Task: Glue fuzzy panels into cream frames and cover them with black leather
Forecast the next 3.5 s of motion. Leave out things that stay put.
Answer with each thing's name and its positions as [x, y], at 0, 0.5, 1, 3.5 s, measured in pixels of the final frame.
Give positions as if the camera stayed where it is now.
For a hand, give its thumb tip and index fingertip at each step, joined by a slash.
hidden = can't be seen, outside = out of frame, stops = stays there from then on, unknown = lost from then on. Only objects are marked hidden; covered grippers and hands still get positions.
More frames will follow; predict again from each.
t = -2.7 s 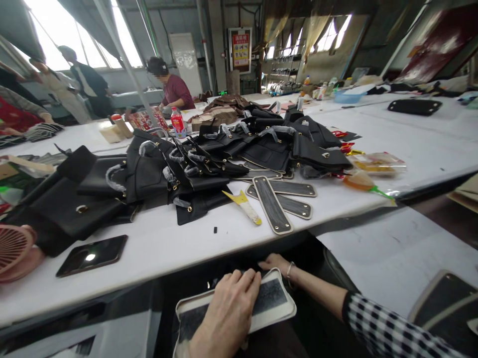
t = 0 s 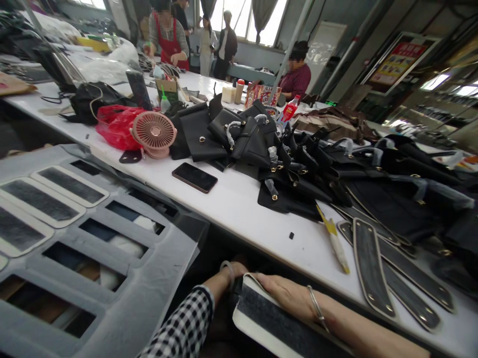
cream-edged dark panel on black leather: [288, 328] [295, 339] [311, 343] [285, 320]
right hand: [256, 274]/[243, 288] [264, 283]/[247, 265] [328, 321]/[300, 297] outside

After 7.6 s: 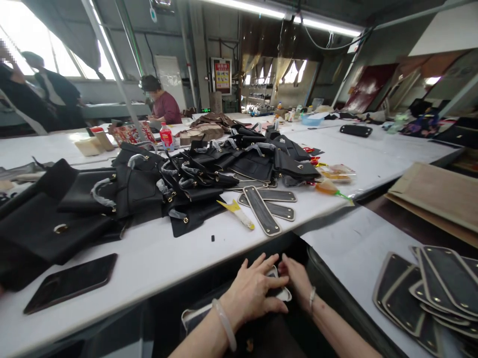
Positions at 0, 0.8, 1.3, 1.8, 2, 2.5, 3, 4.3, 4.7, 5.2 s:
cream-edged dark panel on black leather: [235, 306] [246, 309] [255, 302] [252, 303] [251, 305] [256, 301] [257, 299] [261, 299] [257, 295] [239, 303]
yellow notched scraper: [237, 212] [306, 243] [315, 265] [326, 290] [331, 302] [304, 320] [302, 316] [295, 313] [288, 314] [271, 306]
left hand: [290, 323]/[292, 282] [283, 318]/[291, 285] [279, 310]/[291, 286] [284, 318]/[291, 289] [284, 318]/[289, 285] [278, 307]/[282, 284] [278, 305]/[283, 292] [275, 300]/[283, 291] [270, 291]/[281, 280] [275, 268]/[278, 258]

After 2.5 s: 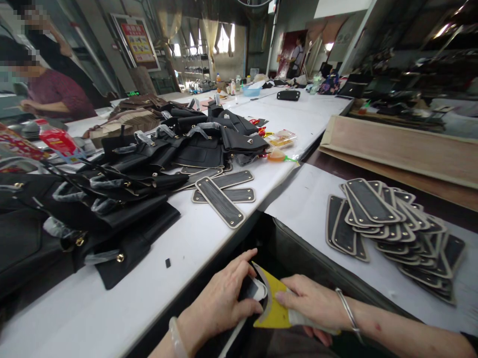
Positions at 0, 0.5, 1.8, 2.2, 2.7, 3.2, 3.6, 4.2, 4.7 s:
cream-edged dark panel on black leather: [232, 323] [232, 320] [236, 315] [231, 315] [212, 339] [218, 334] [222, 330] [223, 324] [225, 320]
yellow notched scraper: [282, 307] [280, 304] [273, 304] [267, 309] [249, 311] [275, 284] [269, 283] [269, 276] [248, 256]
left hand: [256, 313]/[255, 284] [255, 311]/[257, 294] [251, 306]/[257, 291] [244, 299]/[253, 281] [243, 272]/[246, 252] [241, 269]/[249, 265] [242, 272]/[252, 265] [240, 272]/[244, 263] [238, 272]/[240, 249]
right hand: [275, 296]/[281, 306] [275, 294]/[282, 304] [272, 292]/[277, 306] [263, 296]/[271, 311] [248, 294]/[247, 337] [267, 273]/[259, 283] [257, 279]/[249, 275] [261, 269]/[278, 275] [231, 249]/[245, 245]

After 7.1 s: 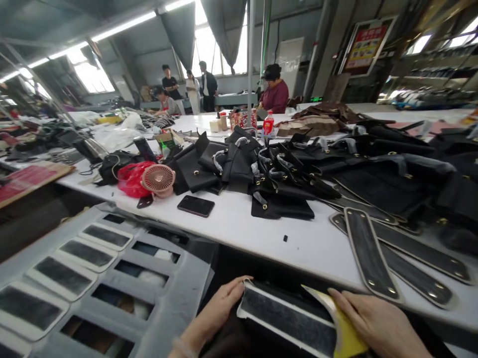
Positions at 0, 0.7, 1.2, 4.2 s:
cream-edged dark panel on black leather: [288, 319] [284, 320] [280, 318] [298, 316]
yellow notched scraper: hidden [252, 271] [254, 273] [246, 340]
left hand: [242, 277]/[252, 277] [236, 282]/[221, 260] [240, 283]/[242, 268] [248, 262]/[264, 278]

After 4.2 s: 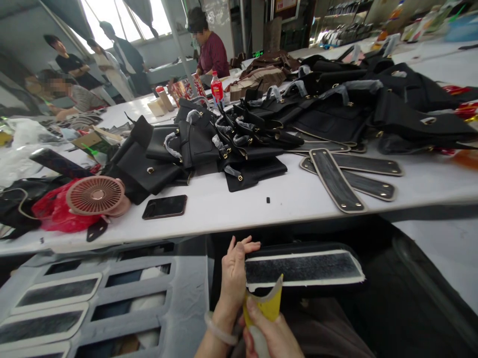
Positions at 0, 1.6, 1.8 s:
yellow notched scraper: [261, 313] [318, 286] [329, 227]
left hand: [241, 243]/[261, 248] [225, 252]/[239, 241] [228, 278]/[235, 257]
right hand: [251, 296]/[238, 327] [319, 265]/[302, 292] [309, 220]/[301, 219]

